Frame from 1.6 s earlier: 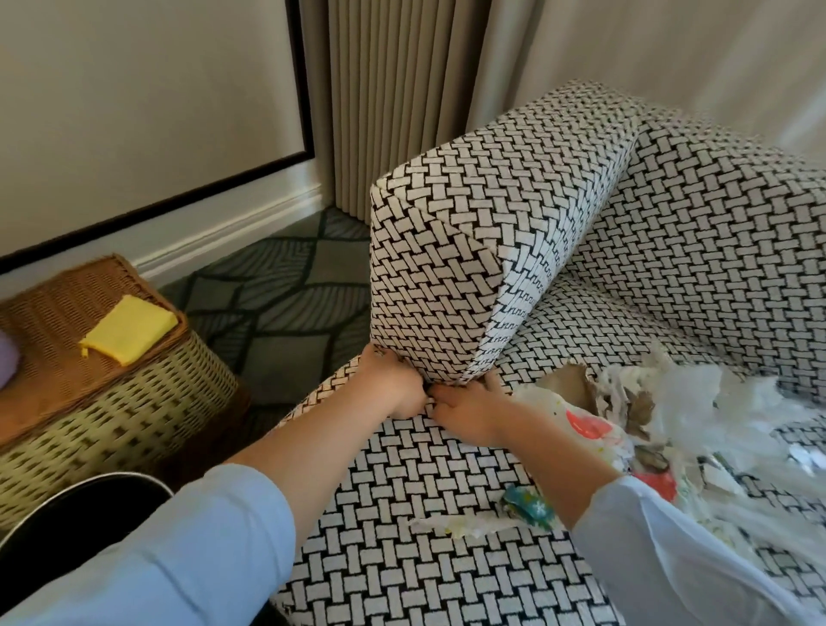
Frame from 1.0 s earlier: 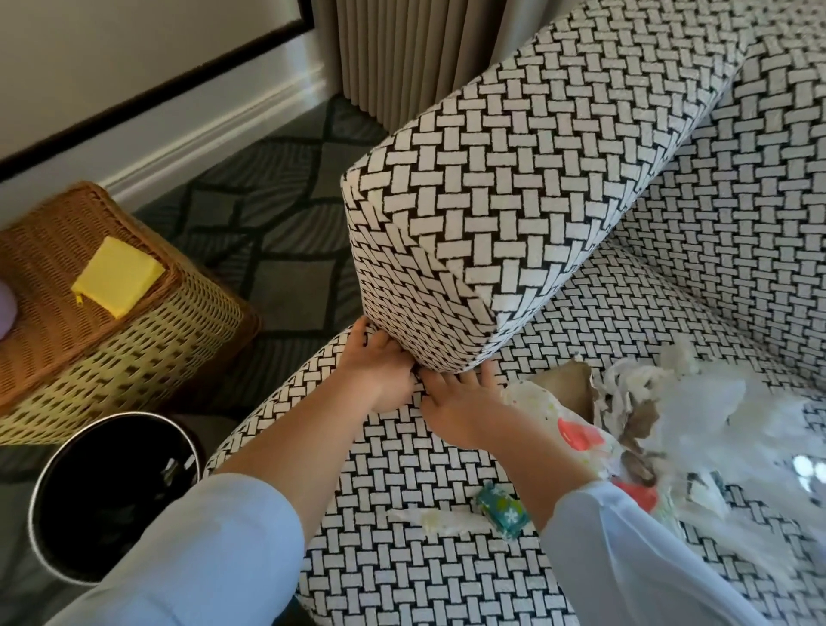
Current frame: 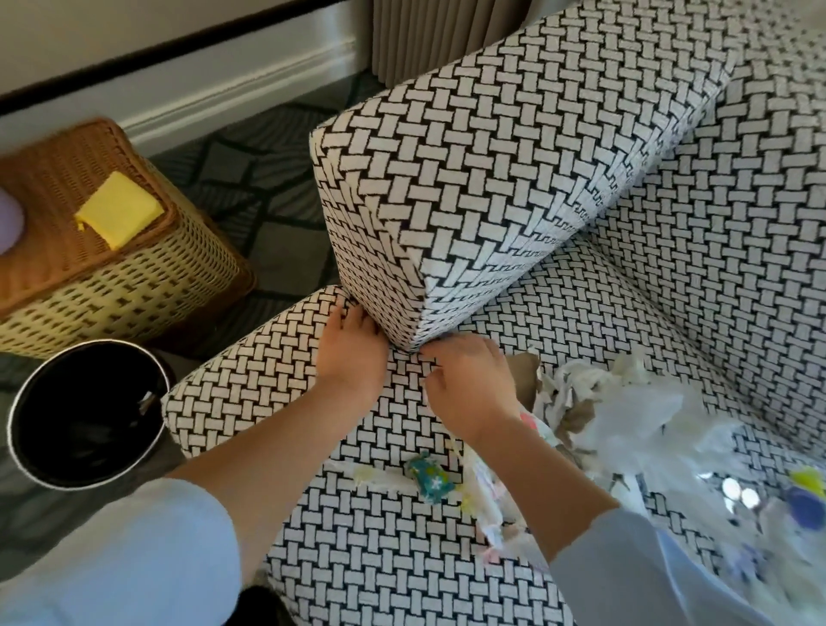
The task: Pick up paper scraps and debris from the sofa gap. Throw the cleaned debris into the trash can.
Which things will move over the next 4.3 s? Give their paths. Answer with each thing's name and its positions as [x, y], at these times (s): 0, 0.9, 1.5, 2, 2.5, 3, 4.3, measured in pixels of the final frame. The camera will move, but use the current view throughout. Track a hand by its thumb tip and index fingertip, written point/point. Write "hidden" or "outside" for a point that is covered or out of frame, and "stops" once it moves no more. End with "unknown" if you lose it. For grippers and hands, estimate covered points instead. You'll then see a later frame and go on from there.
fruit-print white wrapper: [501, 506] [501, 506] [501, 506] [531, 479] [524, 489] [530, 471] [79, 416]
left hand: [379, 354]/[389, 311] [395, 351]/[395, 296] [385, 414]/[413, 373] [422, 492]/[436, 464] [413, 480]/[422, 456] [419, 473]/[426, 461] [95, 395]/[111, 387]
right hand: [437, 367]/[421, 354] [412, 366]/[401, 324] [435, 395]/[397, 386] [448, 485]/[479, 440] [450, 477]/[476, 438] [453, 485]/[476, 444] [44, 402]/[45, 413]

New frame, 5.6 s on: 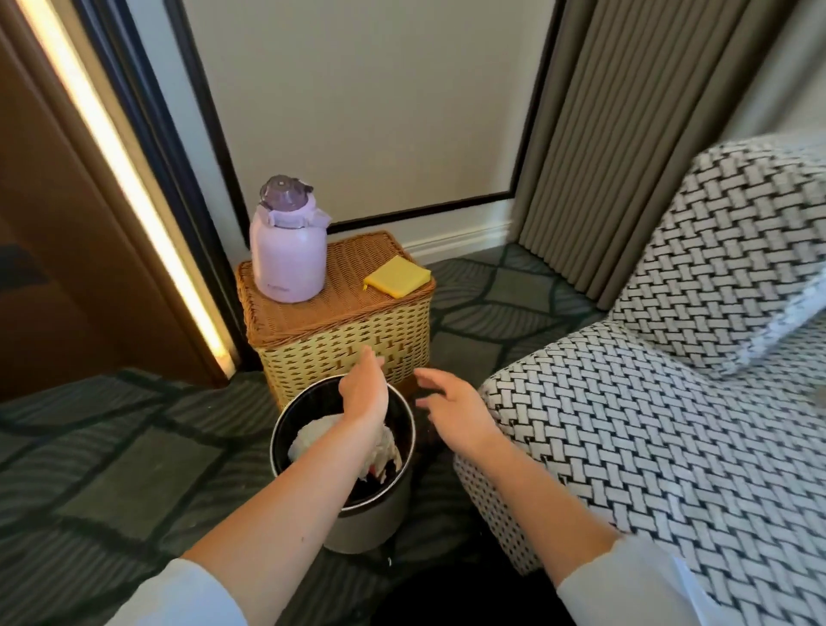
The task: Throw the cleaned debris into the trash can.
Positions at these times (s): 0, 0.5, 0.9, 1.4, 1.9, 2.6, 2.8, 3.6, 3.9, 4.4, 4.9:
brown cardboard and paper scraps: outside outside outside outside outside outside outside [424, 338] [343, 385] [370, 459] hidden
left hand: [363, 347]/[389, 356] [645, 294]/[665, 290] outside outside outside outside outside [433, 328]/[416, 310] [344, 385]/[334, 379] [331, 402]/[342, 420] [434, 322]/[456, 314]
right hand: [428, 394]/[413, 366] [715, 348]/[692, 319] outside outside outside outside outside [428, 334]/[426, 318] [361, 384]/[345, 377] [378, 426]/[363, 423] [498, 339]/[481, 326]

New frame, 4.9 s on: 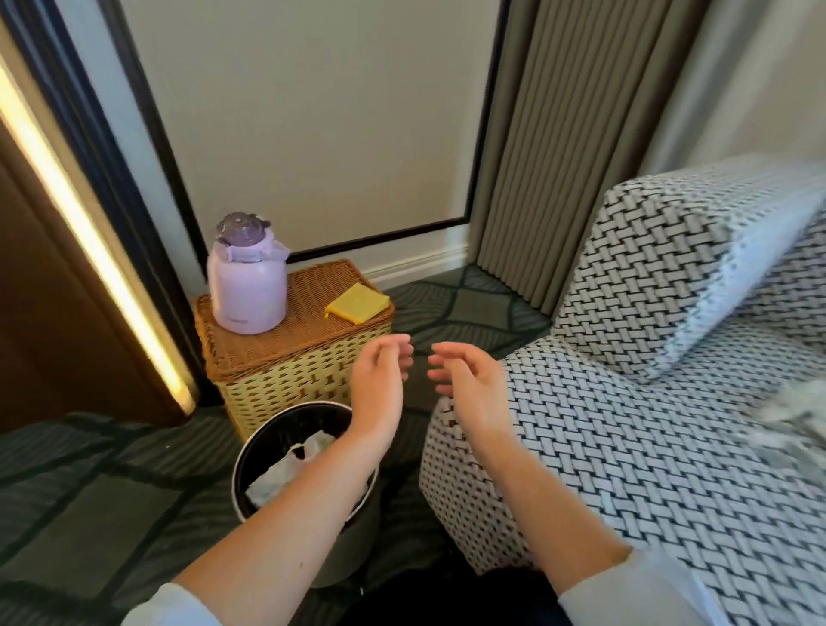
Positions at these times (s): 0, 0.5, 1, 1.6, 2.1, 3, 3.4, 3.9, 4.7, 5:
pastel wrapper and tissue bunch: outside outside outside outside outside outside [714, 341] [347, 361] [308, 477] [314, 471]
left hand: [389, 346]/[410, 338] [652, 364]/[689, 368] outside [817, 465]/[820, 425] [808, 450]/[802, 394] [789, 410]/[809, 405] [603, 304]/[629, 301] [332, 344]/[348, 335] [265, 419]/[284, 432] [299, 377]/[331, 379]
right hand: [448, 359]/[432, 347] [770, 411]/[748, 387] outside outside outside outside [693, 329]/[663, 317] [378, 340]/[358, 341] [316, 416]/[306, 439] [351, 382]/[340, 378]

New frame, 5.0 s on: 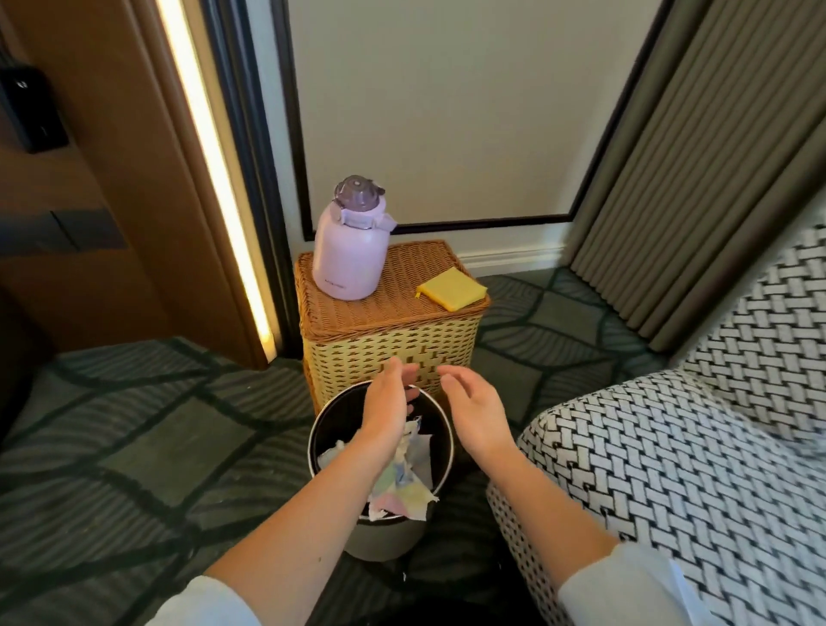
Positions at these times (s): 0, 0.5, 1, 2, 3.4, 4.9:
small crumpled tissue scraps: outside outside outside outside outside [397, 468]
left hand: [395, 356]/[425, 365] [640, 348]/[665, 345] outside outside outside [379, 477]/[389, 476]
right hand: [447, 373]/[434, 366] [731, 386]/[716, 365] outside outside outside [417, 411]/[380, 440]

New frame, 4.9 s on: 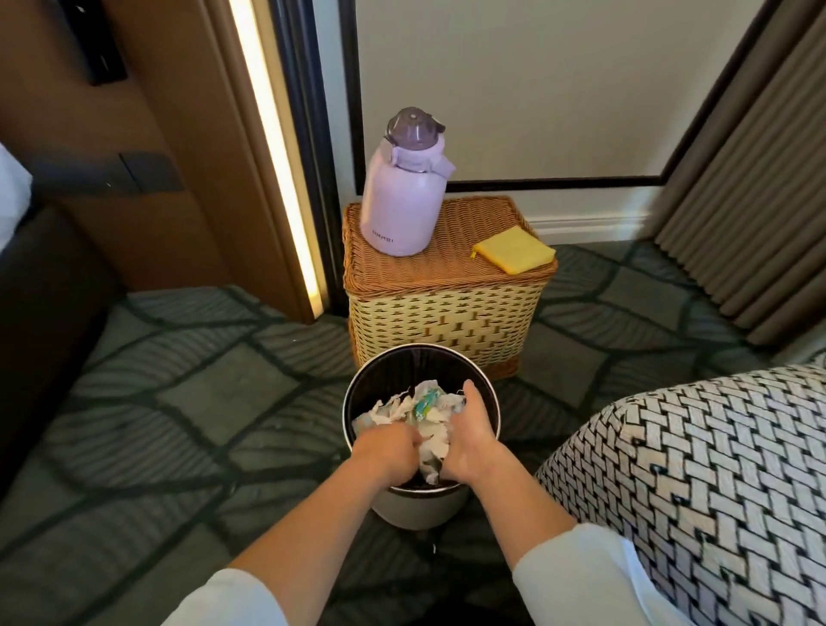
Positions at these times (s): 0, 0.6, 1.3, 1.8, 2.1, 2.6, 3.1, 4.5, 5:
small crumpled tissue scraps: [434, 441] [457, 467] hidden hidden hidden hidden hidden hidden hidden
large white tissue bunch: outside outside outside outside outside outside hidden [430, 408] [439, 443]
left hand: [413, 447]/[424, 448] [516, 329]/[530, 316] outside outside outside outside outside [402, 350]/[424, 377] [415, 347]/[446, 365]
right hand: [460, 382]/[417, 409] [564, 348]/[551, 343] outside unknown

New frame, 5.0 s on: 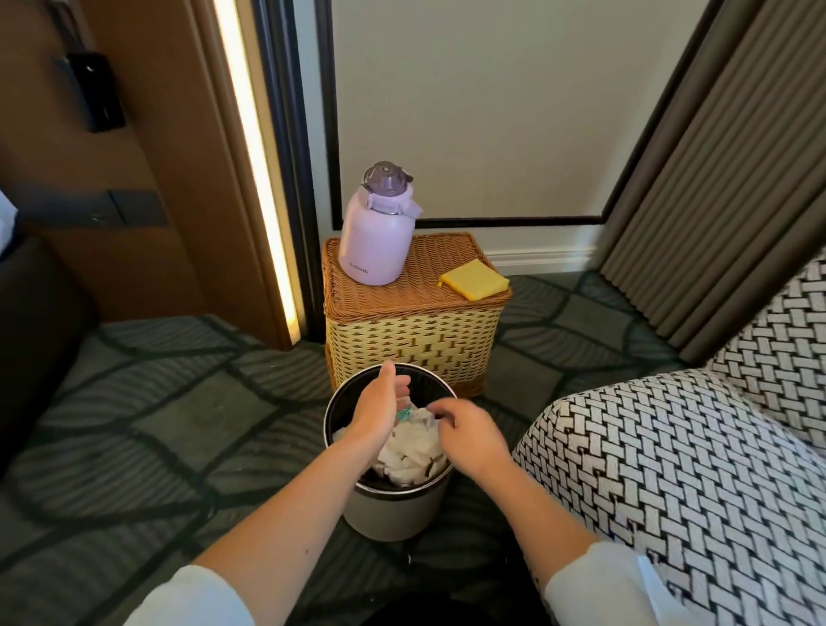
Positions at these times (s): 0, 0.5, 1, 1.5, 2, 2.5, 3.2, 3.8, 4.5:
left hand: [388, 362]/[415, 378] [569, 288]/[613, 323] outside outside outside outside outside outside outside
right hand: [443, 418]/[424, 404] [640, 356]/[629, 325] outside outside outside outside outside outside outside

